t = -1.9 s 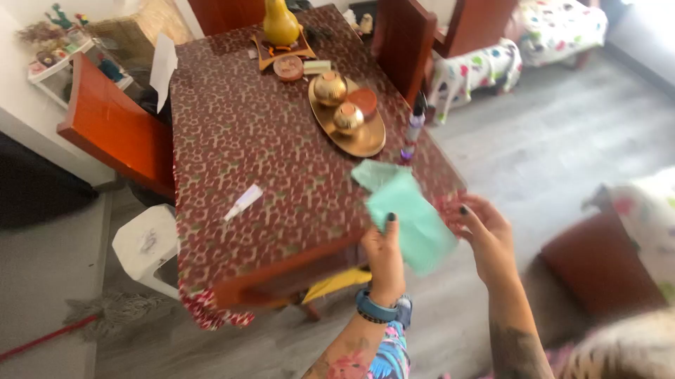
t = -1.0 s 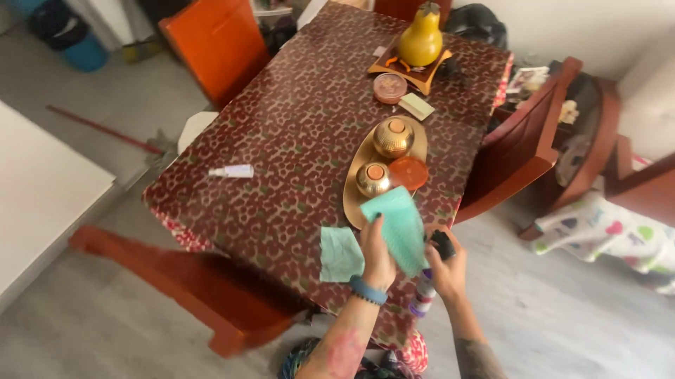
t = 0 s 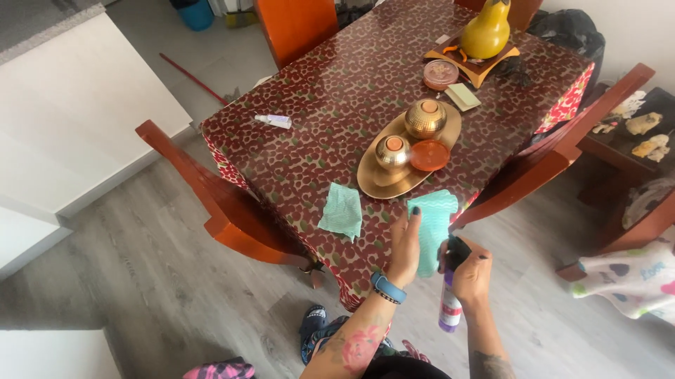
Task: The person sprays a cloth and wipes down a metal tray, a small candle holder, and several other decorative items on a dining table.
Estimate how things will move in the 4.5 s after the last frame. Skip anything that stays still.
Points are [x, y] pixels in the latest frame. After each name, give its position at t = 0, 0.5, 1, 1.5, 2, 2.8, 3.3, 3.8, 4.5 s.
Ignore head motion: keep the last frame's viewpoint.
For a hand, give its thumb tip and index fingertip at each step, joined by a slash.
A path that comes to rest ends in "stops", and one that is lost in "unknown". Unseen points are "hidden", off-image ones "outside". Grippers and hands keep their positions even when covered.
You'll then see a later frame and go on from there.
turquoise wavy-patterned cloth: [431, 228] [430, 236] [418, 219] [421, 224] [425, 232] [414, 225] [408, 224] [409, 227] [396, 225]
purple spray bottle: [451, 288] [460, 295] [460, 306] [458, 305] [449, 304] [441, 303] [441, 304] [440, 296] [416, 283]
left hand: [416, 210]/[431, 207] [412, 214]/[429, 214] [390, 199]/[409, 194] [400, 203]/[419, 203] [407, 213]/[425, 210] [389, 204]/[408, 204] [383, 203]/[402, 207] [387, 205]/[406, 209] [373, 205]/[388, 218]
right hand: [483, 256]/[443, 258] [467, 246]/[440, 254] [479, 259]/[442, 272] [493, 272]/[447, 277] [488, 271]/[442, 272] [471, 265]/[428, 267] [469, 270]/[429, 270] [474, 274]/[429, 268] [445, 271]/[404, 253]

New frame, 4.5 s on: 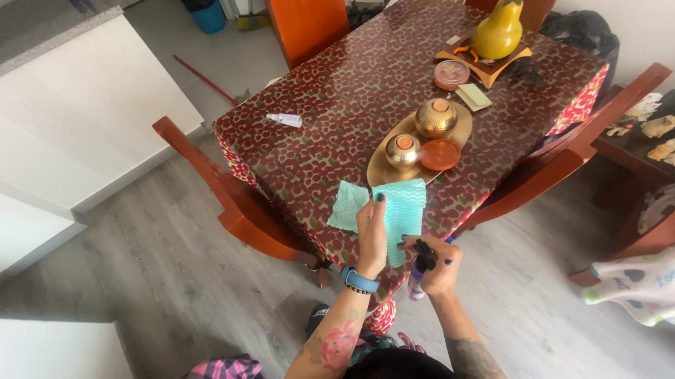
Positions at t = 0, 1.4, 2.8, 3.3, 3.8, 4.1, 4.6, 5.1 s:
turquoise wavy-patterned cloth: [402, 216] [369, 203] [316, 204] [331, 197] [428, 198] [473, 173] [472, 153] [403, 128]
purple spray bottle: [420, 272] [374, 237] [317, 134] [318, 128] stops
orange round coaster: [440, 155] [440, 155] [440, 155] [440, 155] [440, 155] [436, 148] [431, 170] [392, 157]
left hand: [380, 196]/[395, 209] [349, 186]/[356, 202] [286, 198]/[302, 191] [300, 188]/[316, 182] [392, 183]/[399, 182] [439, 176]/[436, 156] [425, 184]/[429, 172] [390, 156]/[388, 141]
right hand: [448, 259]/[409, 244] [376, 234]/[375, 239] [320, 134]/[329, 118] [390, 171]/[355, 170] [444, 205]/[429, 195] [489, 177]/[477, 168] [486, 156]/[472, 149] [411, 156]/[404, 129]

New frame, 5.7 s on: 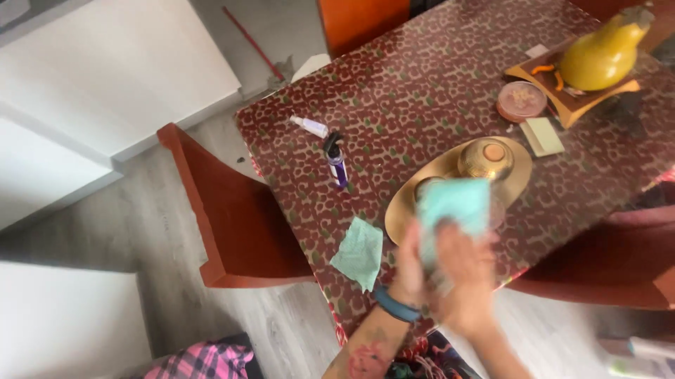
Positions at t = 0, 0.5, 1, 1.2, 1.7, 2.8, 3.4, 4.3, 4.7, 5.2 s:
turquoise wavy-patterned cloth: [454, 213] [484, 239] [426, 273] [480, 280] [416, 271] [408, 246] [447, 265] [517, 241] [532, 234] [498, 231]
orange round coaster: [427, 252] [437, 278] [409, 287] [436, 276] [451, 274] [442, 278] [334, 218] [338, 209] stops
pink translucent round coaster: [480, 212] [480, 212] [480, 212] [480, 212] [480, 212] [480, 212] [480, 212] [471, 206] [488, 221] [465, 246]
left hand: [412, 222]/[443, 215] [423, 248]/[462, 240] [391, 252]/[437, 248] [395, 261]/[419, 240] [382, 261]/[418, 262] [377, 256]/[410, 248] [317, 216]/[321, 211] [478, 237]/[475, 215] [460, 211]/[458, 203] [433, 219]/[474, 197]
right hand: [433, 286]/[442, 234] [444, 295]/[466, 245] [432, 327]/[425, 288] [483, 287]/[472, 262] [417, 330]/[408, 296] [407, 288]/[399, 265] [478, 269]/[454, 254] [530, 252]/[521, 232] [539, 242]/[533, 226] [487, 281]/[491, 243]

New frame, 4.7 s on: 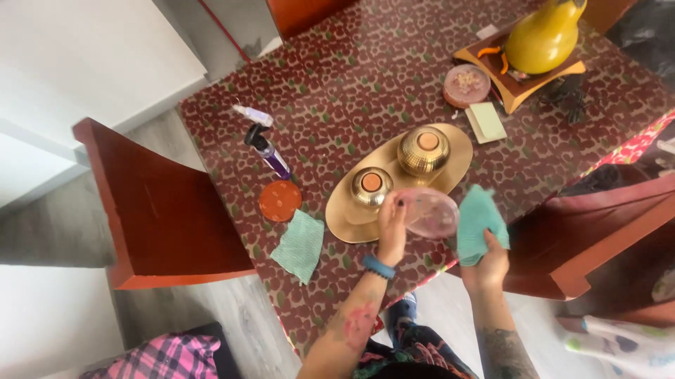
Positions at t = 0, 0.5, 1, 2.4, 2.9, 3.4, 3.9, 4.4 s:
turquoise wavy-patterned cloth: [480, 222] [423, 228] [379, 272] [458, 262] [437, 274] [397, 301] [408, 283] [403, 259]
pink translucent round coaster: [428, 213] [368, 267] [345, 304] [424, 326] [377, 312] [390, 301] [385, 292] [382, 285]
left hand: [405, 201]/[406, 192] [354, 217]/[400, 190] [327, 233]/[387, 214] [414, 312]/[417, 258] [337, 285]/[411, 231] [319, 260]/[410, 241] [353, 279]/[454, 287] [351, 259]/[399, 241]
right hand: [486, 231]/[483, 214] [412, 280]/[414, 241] [380, 337]/[363, 298] [487, 305]/[452, 267] [413, 332]/[423, 294] outside/[379, 330] [399, 355]/[390, 310] [393, 317]/[386, 271]

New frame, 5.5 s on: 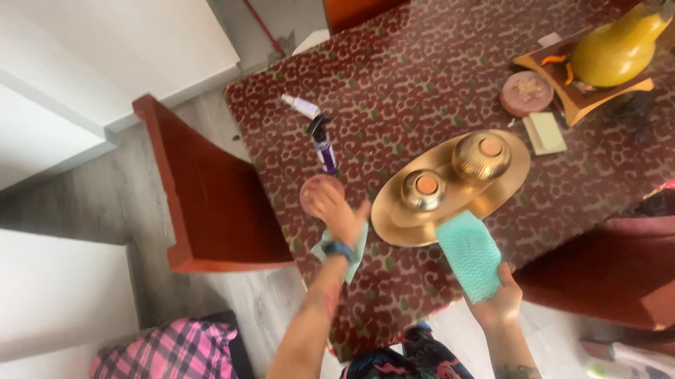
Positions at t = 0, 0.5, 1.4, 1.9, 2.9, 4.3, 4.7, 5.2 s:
turquoise wavy-patterned cloth: [470, 255] [494, 246] [505, 213] [502, 206] [512, 200] [563, 215] [437, 274] [429, 274]
small gold candle holder: [423, 191] [418, 174] [404, 141] stops
large gold candle holder: [482, 157] [482, 157] [481, 151] [444, 100] [452, 114] stops
oval gold metal tray: [451, 187] [451, 187] [451, 187] [451, 187] [451, 187] [440, 185] [455, 201] [466, 232]
orange tea light candle: [426, 184] [415, 171] [409, 135] stops
left hand: [369, 201]/[322, 182] [434, 189]/[408, 151] [484, 181]/[480, 128] [460, 123]/[438, 80] [418, 148]/[400, 131] [406, 247]/[397, 233] [383, 231]/[415, 225] [403, 270]/[423, 252]
right hand: [504, 264]/[480, 245] [527, 255]/[503, 234] [535, 221]/[515, 201] [530, 215]/[512, 198] [540, 211]/[524, 189] [590, 248]/[568, 219] [421, 328]/[429, 279] [430, 348]/[438, 297]

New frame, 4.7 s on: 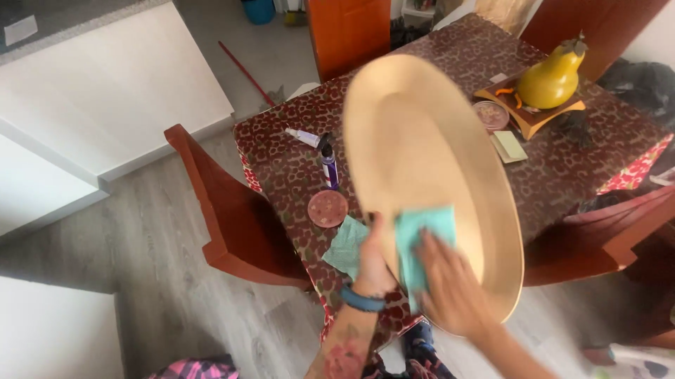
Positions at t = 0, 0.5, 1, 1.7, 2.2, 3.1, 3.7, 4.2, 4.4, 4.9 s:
turquoise wavy-patterned cloth: [424, 242] [418, 248] [471, 190] [442, 134] [518, 100] [476, 234] [498, 198] [487, 260] [591, 160] [527, 296]
oval gold metal tray: [432, 192] [443, 212] [441, 227] [471, 242] [490, 231] [434, 191] [454, 199] [443, 193] [493, 223] [465, 225]
left hand: [376, 217]/[402, 211] [396, 240]/[410, 226] [385, 252]/[405, 240] [406, 259]/[420, 239] [432, 273]/[442, 249] [392, 241]/[415, 223] [404, 251]/[428, 233] [398, 248]/[418, 232] [430, 272]/[445, 249] [377, 226]/[410, 220]
right hand: [417, 291]/[418, 246] [428, 313]/[428, 266] [493, 214]/[486, 197] [435, 190]/[450, 139] [474, 168]/[516, 114] [460, 268]/[480, 226] [470, 239]/[495, 196] [453, 296]/[482, 253] [509, 194]/[598, 145] [535, 279]/[523, 281]

